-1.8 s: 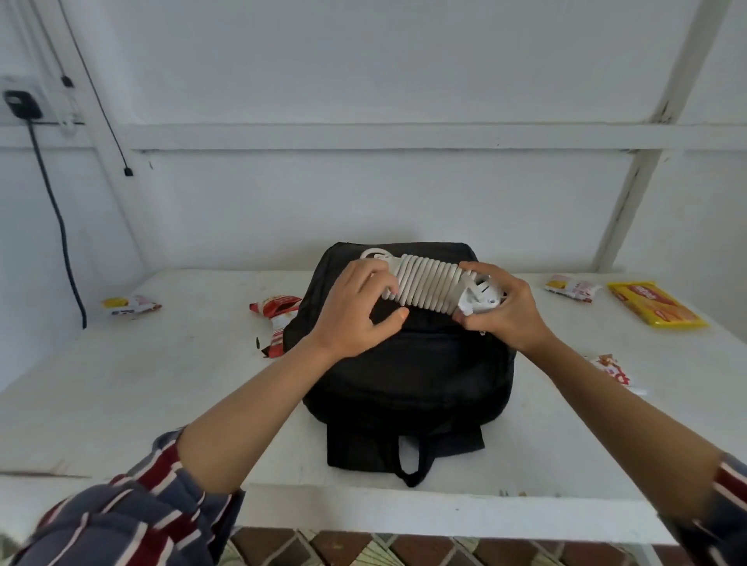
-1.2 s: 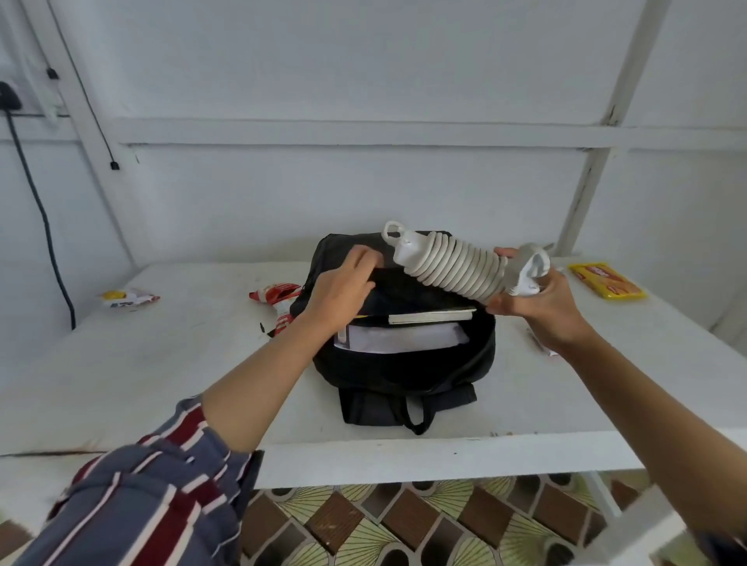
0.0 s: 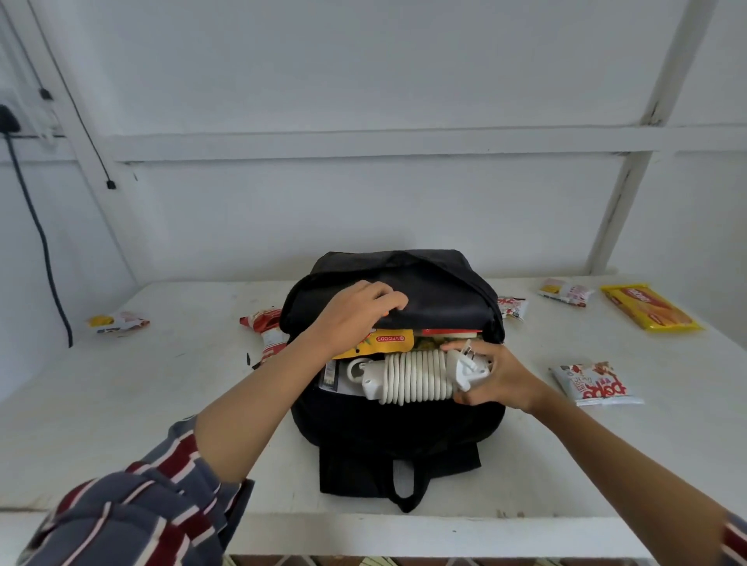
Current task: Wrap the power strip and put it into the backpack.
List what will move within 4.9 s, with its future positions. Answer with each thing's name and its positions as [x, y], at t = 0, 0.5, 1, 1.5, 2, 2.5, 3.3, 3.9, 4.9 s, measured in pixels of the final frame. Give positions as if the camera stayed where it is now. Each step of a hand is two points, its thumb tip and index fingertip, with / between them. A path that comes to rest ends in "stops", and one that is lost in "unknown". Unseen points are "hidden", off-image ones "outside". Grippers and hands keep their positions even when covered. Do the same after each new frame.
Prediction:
left hand: [372, 317]/[395, 311] [407, 403]/[414, 345] [420, 402]/[415, 348] [419, 393]/[415, 335] [423, 388]/[412, 334] [422, 392]/[414, 335] [423, 392]/[413, 337] [422, 387]/[406, 336] [424, 381]/[408, 336]
right hand: [455, 399]/[445, 363] [451, 402]/[450, 373] [449, 405]/[456, 375] [471, 403]/[451, 377] [446, 403]/[430, 388] [442, 396]/[452, 405] [448, 376]/[457, 338] [449, 378]/[451, 333] [442, 377]/[443, 332]

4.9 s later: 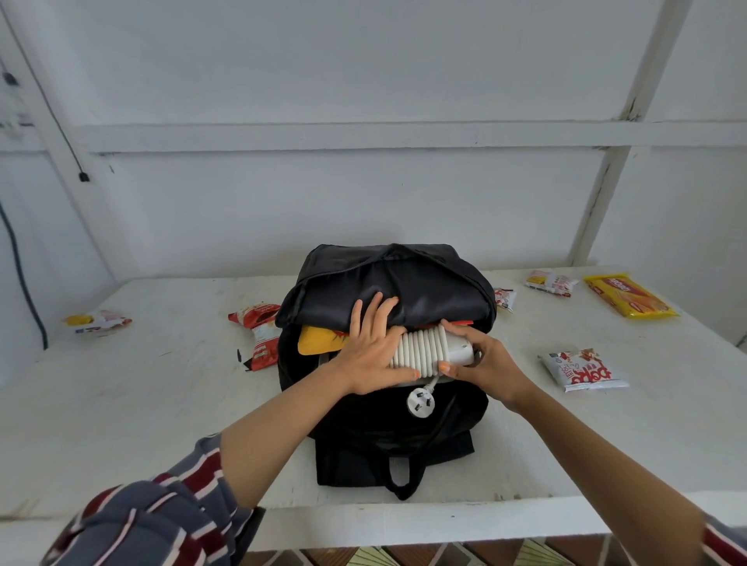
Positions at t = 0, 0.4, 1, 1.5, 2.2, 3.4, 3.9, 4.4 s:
white power strip with wrapped cord: [411, 354] [410, 355] [408, 357] [410, 357] [412, 360] [422, 380] [424, 377] [403, 362]
left hand: [419, 372]/[402, 328] [432, 391]/[406, 323] [414, 392]/[406, 319] [419, 384]/[410, 317] [417, 383]/[408, 329] [425, 408]/[416, 395] [418, 418]/[426, 393] [433, 328]/[433, 313]
right hand: [437, 367]/[438, 323] [438, 368]/[439, 324] [437, 376]/[442, 329] [448, 374]/[452, 322] [453, 375]/[450, 331] [449, 369]/[444, 336] [447, 369]/[443, 341] [444, 375]/[436, 331]

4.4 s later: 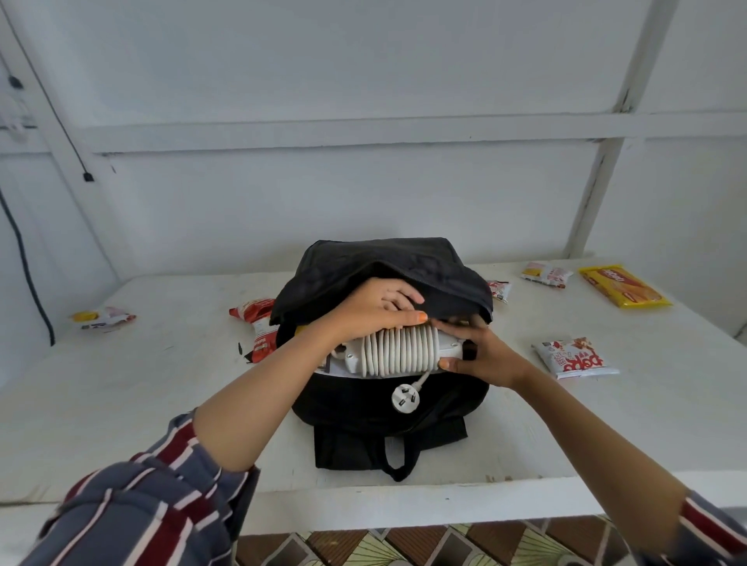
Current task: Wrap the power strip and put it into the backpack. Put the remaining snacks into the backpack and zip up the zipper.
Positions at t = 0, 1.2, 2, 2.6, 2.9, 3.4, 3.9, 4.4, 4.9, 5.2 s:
small white and yellow snack packet: [103, 317] [103, 317] [103, 317] [103, 317] [104, 319] [117, 322] [174, 263] [331, 253] [368, 273] [352, 270]
red and white snack packet: [253, 310] [253, 310] [253, 310] [253, 310] [253, 310] [244, 311] [233, 273] [389, 265] [422, 276] [415, 283]
left hand: [426, 316]/[426, 303] [452, 413]/[439, 432] [342, 335]/[346, 314] [142, 318]/[139, 302] [95, 324]/[84, 302] [112, 326]/[111, 309] [174, 272]/[175, 253] [338, 265]/[339, 240] [374, 299]/[376, 257] [359, 326]/[361, 321]
right hand: [439, 364]/[431, 321] [526, 313]/[510, 303] [412, 325]/[403, 292] [212, 296]/[208, 266] [217, 313]/[224, 288] [243, 319]/[238, 303] [238, 283]/[228, 262] [389, 285]/[381, 250] [421, 297]/[420, 264] [411, 302]/[409, 271]

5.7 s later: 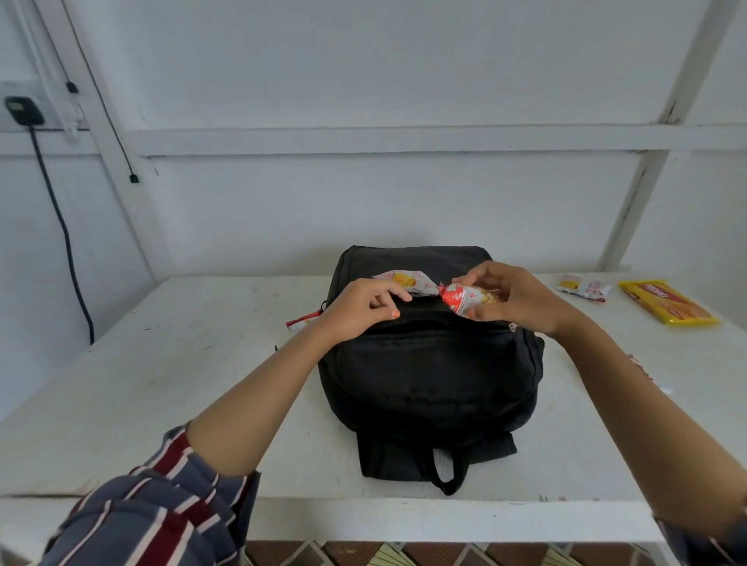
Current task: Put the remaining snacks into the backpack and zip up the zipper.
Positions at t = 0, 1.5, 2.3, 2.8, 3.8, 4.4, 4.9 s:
small white and yellow snack packet: [406, 282] [406, 282] [401, 256] [440, 314] [408, 294] [403, 292] [399, 290]
red and white snack packet: [468, 299] [417, 308] [410, 303] [410, 303] hidden hidden hidden
left hand: [398, 312]/[411, 301] [406, 314]/[416, 290] [404, 324]/[413, 292] [403, 320]/[416, 277] stops
right hand: [464, 314]/[461, 286] [420, 302]/[428, 261] [407, 269]/[400, 246] [456, 330]/[435, 298] [410, 332]/[402, 308] [384, 315]/[380, 308] [390, 327]/[386, 299]

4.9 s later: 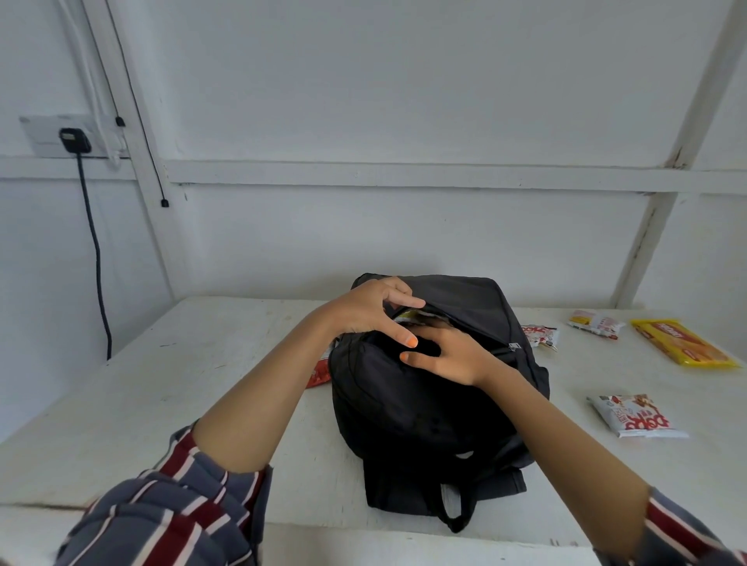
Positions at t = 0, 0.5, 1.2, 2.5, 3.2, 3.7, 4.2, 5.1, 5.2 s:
red and white snack packet: [319, 371] [319, 371] [319, 371] [304, 287] [459, 353] [448, 352] [453, 337] [462, 322] [464, 320]
left hand: [415, 339]/[425, 304] [411, 352]/[425, 316] [312, 327]/[313, 312] [295, 293]/[303, 265] [418, 333]/[426, 324] [429, 298]/[442, 287] [434, 311]/[443, 290] [433, 321]/[442, 292] [435, 321]/[443, 292]
right hand: [401, 353]/[397, 326] [419, 359]/[405, 332] [340, 316]/[332, 291] [290, 292]/[318, 270] [470, 380]/[453, 336] [465, 369]/[467, 350] [457, 350]/[473, 294] [455, 351]/[453, 316] [443, 373]/[431, 345]

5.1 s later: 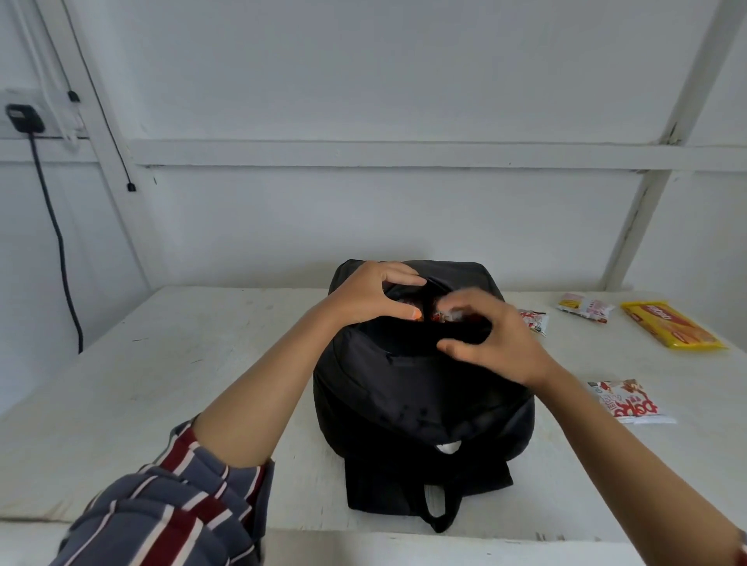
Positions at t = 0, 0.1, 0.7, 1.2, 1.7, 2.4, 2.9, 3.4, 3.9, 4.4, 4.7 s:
black backpack: [423, 376] [422, 375] [422, 376] [423, 376] [420, 378] [421, 357] stops
small white snack packet with red print: [531, 321] [531, 321] [531, 321] [531, 321] [531, 321] [531, 321] [540, 324] [573, 269] [453, 259] [417, 306] [415, 300]
white Popo snack bag with red lettering: [628, 401] [628, 401] [628, 401] [628, 401] [628, 401] [628, 401] [623, 391] [619, 341] [503, 350] [433, 374] [433, 365]
left hand: [416, 312]/[426, 280] [418, 311]/[427, 280] [417, 312]/[427, 280] [416, 311]/[425, 286] [480, 285]/[476, 300] [572, 329]/[571, 304] [531, 327]/[541, 318] [546, 276]/[569, 261] [426, 263]/[460, 244] [407, 346]/[428, 300] [389, 331]/[428, 291]
right hand: [439, 343]/[436, 306] [426, 366]/[414, 338] [412, 336]/[406, 314] [412, 329]/[408, 312] [508, 333]/[497, 311] [632, 395]/[608, 356] [613, 401]/[582, 367] [605, 348]/[592, 316] [492, 356]/[482, 311] [427, 376]/[430, 346] [427, 366]/[426, 336]

